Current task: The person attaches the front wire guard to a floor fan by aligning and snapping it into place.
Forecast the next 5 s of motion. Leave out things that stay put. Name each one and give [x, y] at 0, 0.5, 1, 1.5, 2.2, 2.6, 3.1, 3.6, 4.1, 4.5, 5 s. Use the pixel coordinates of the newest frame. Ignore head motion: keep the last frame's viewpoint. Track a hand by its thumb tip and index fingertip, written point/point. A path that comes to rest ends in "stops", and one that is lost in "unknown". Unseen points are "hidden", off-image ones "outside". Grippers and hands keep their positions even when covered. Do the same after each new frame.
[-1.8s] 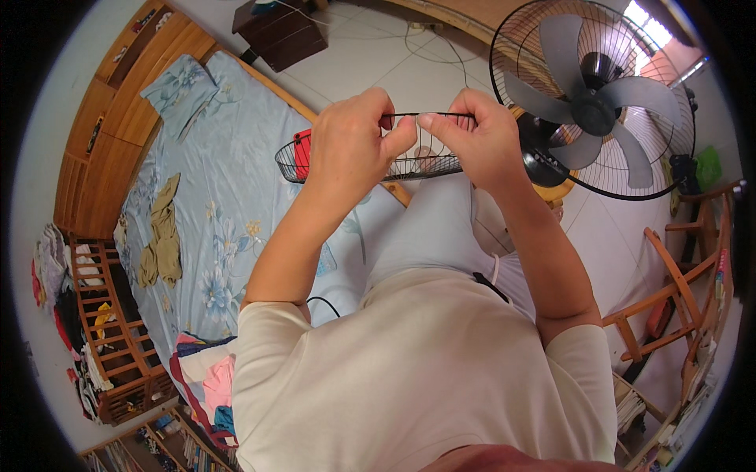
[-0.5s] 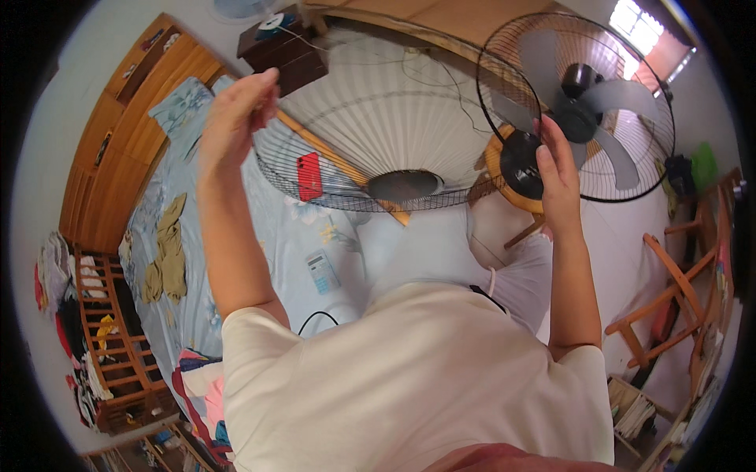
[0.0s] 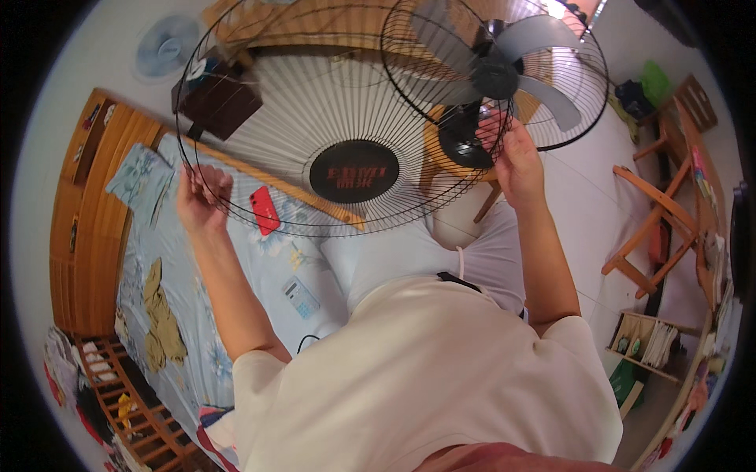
black wire front fan guard: [353, 168] [450, 154] [472, 128] [475, 131] [478, 126] [472, 125] [474, 125] [479, 118] [478, 118] [477, 119] [473, 113]
left hand: [179, 165]/[196, 186] [312, 137]/[332, 144] [348, 101]/[382, 104] [372, 100]/[398, 104] [395, 89]/[417, 90] [390, 93]/[412, 94] [391, 95]/[415, 95] [393, 87]/[413, 90] [396, 84]/[417, 84] [396, 86]/[416, 88] [394, 87]/[411, 83]
right hand: [508, 132]/[494, 113] [584, 154]/[592, 133] [610, 81]/[612, 44] [628, 125]/[619, 115] [621, 122]/[621, 111] [621, 127]/[633, 111] [621, 127]/[629, 115] [620, 118]/[620, 108] [622, 124]/[611, 102] [619, 132]/[612, 117] [618, 125]/[609, 107]

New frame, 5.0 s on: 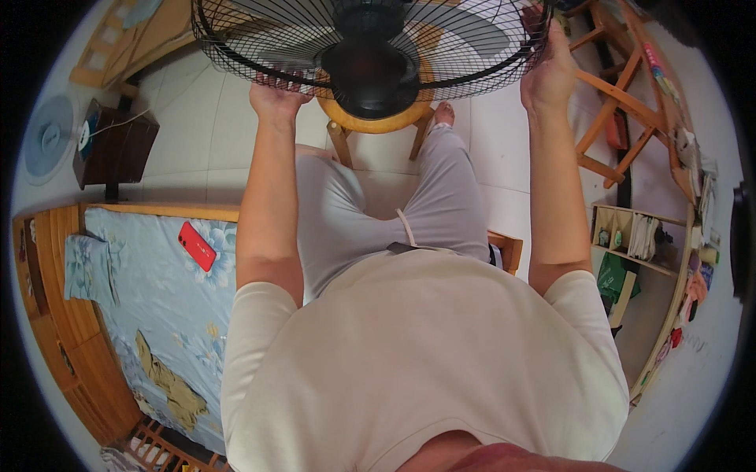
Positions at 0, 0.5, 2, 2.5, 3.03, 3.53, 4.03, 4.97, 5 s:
black wire front fan guard: [361, 64] [365, 61] [375, 62] [375, 53] [374, 55] [374, 55] [358, 54] [362, 58] [364, 58]
left hand: [262, 67]/[280, 52] [262, 71]/[276, 60] [265, 80]/[278, 67] [271, 77]/[282, 64] [271, 79]/[285, 67] [270, 77]/[284, 64] [221, 62]/[228, 54] [220, 0]/outside outside
right hand: [565, 37]/[546, 14] [550, 21]/[532, 12] unknown

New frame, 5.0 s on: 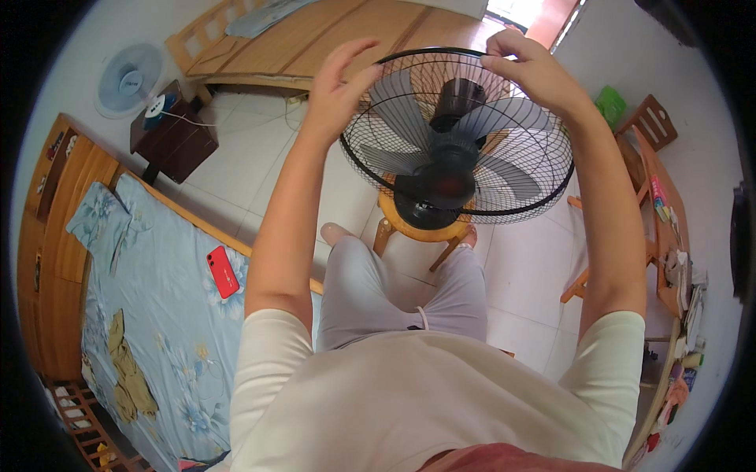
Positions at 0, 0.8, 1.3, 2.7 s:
black wire front fan guard: [446, 185] [464, 180] [460, 177] [466, 180]
left hand: [375, 73]/[373, 41] [443, 54]/[451, 44] [428, 50]/[437, 43] [462, 54]/[458, 45]
right hand: [486, 64]/[499, 65] [566, 101]/[566, 90] [544, 123]/[542, 116] [564, 130]/[557, 111]

